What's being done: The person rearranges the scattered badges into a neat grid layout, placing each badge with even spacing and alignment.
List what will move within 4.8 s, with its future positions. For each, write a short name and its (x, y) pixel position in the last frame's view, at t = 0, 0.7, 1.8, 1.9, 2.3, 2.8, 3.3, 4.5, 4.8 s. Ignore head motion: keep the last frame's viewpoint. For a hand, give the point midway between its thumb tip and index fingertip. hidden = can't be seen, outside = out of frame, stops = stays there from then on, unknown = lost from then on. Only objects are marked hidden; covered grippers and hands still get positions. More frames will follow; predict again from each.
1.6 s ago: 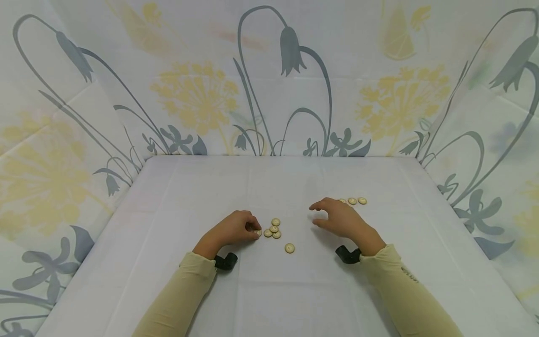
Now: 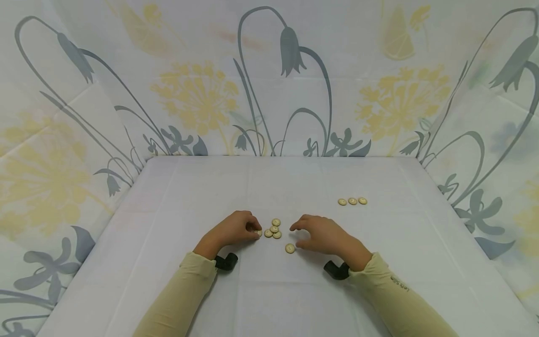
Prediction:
round cream badge: (290, 248) (290, 248) (289, 248) (290, 247) (294, 241) (304, 236) (312, 229) (329, 217) (332, 215)
right hand: (296, 237) (292, 246) (293, 250) (293, 249) (296, 242) (305, 236) (314, 230) (331, 217) (334, 215)

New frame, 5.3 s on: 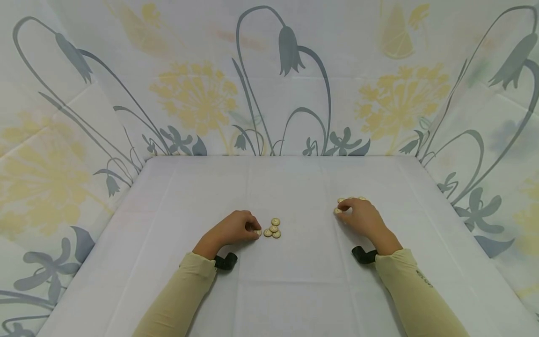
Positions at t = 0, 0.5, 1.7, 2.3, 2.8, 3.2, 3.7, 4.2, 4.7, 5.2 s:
right hand: (339, 210) (344, 209) (345, 210) (343, 209) (332, 214) (326, 216) (317, 218) (308, 220) (297, 222) (286, 226)

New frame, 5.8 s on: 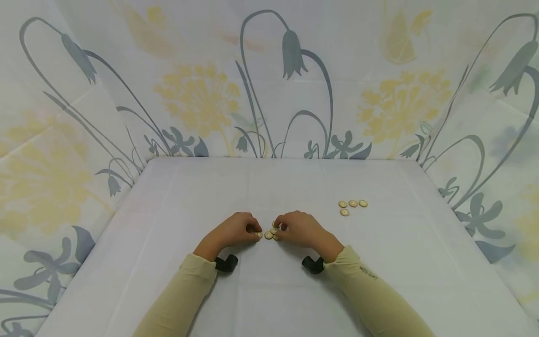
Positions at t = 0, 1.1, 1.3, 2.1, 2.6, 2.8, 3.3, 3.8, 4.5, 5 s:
round cream badge: (274, 230) (273, 229) (272, 230) (275, 229) (282, 227) (284, 227) (289, 225) (298, 223) (310, 222) (317, 221)
right hand: (277, 232) (274, 230) (274, 231) (276, 232) (284, 228) (286, 228) (292, 225) (300, 224) (312, 223) (319, 222)

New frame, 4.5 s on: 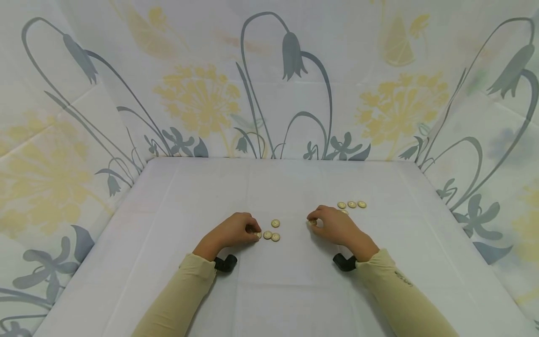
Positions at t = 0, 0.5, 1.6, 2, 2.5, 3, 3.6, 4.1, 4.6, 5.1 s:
round cream badge: (309, 223) (316, 221) (333, 216) (339, 214) (345, 213) (349, 212) stops
right hand: (311, 223) (318, 222) (334, 215) (340, 212) (345, 211) (350, 211) (352, 212) stops

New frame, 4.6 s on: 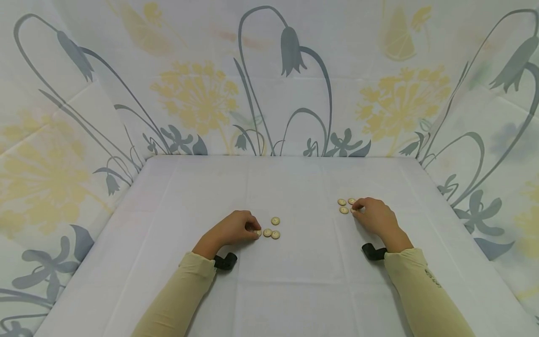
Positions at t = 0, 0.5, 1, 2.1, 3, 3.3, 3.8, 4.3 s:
right hand: (354, 211) (355, 211) (354, 209) (336, 211) (318, 216) (312, 217) (302, 221) (292, 224)

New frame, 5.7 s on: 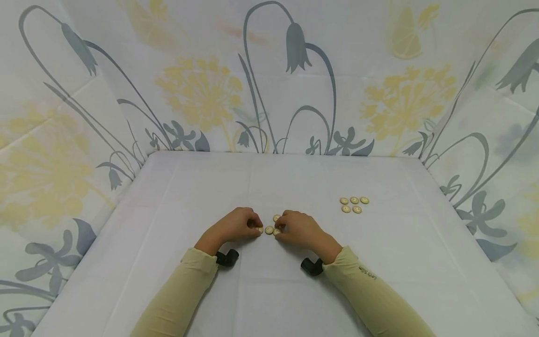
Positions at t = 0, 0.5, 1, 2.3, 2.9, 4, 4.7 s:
round cream badge: (277, 231) (283, 231) (287, 229) (309, 221) (318, 216) (336, 211) (346, 208)
right hand: (278, 233) (285, 231) (289, 230) (309, 221) (319, 216) (336, 210) (344, 205)

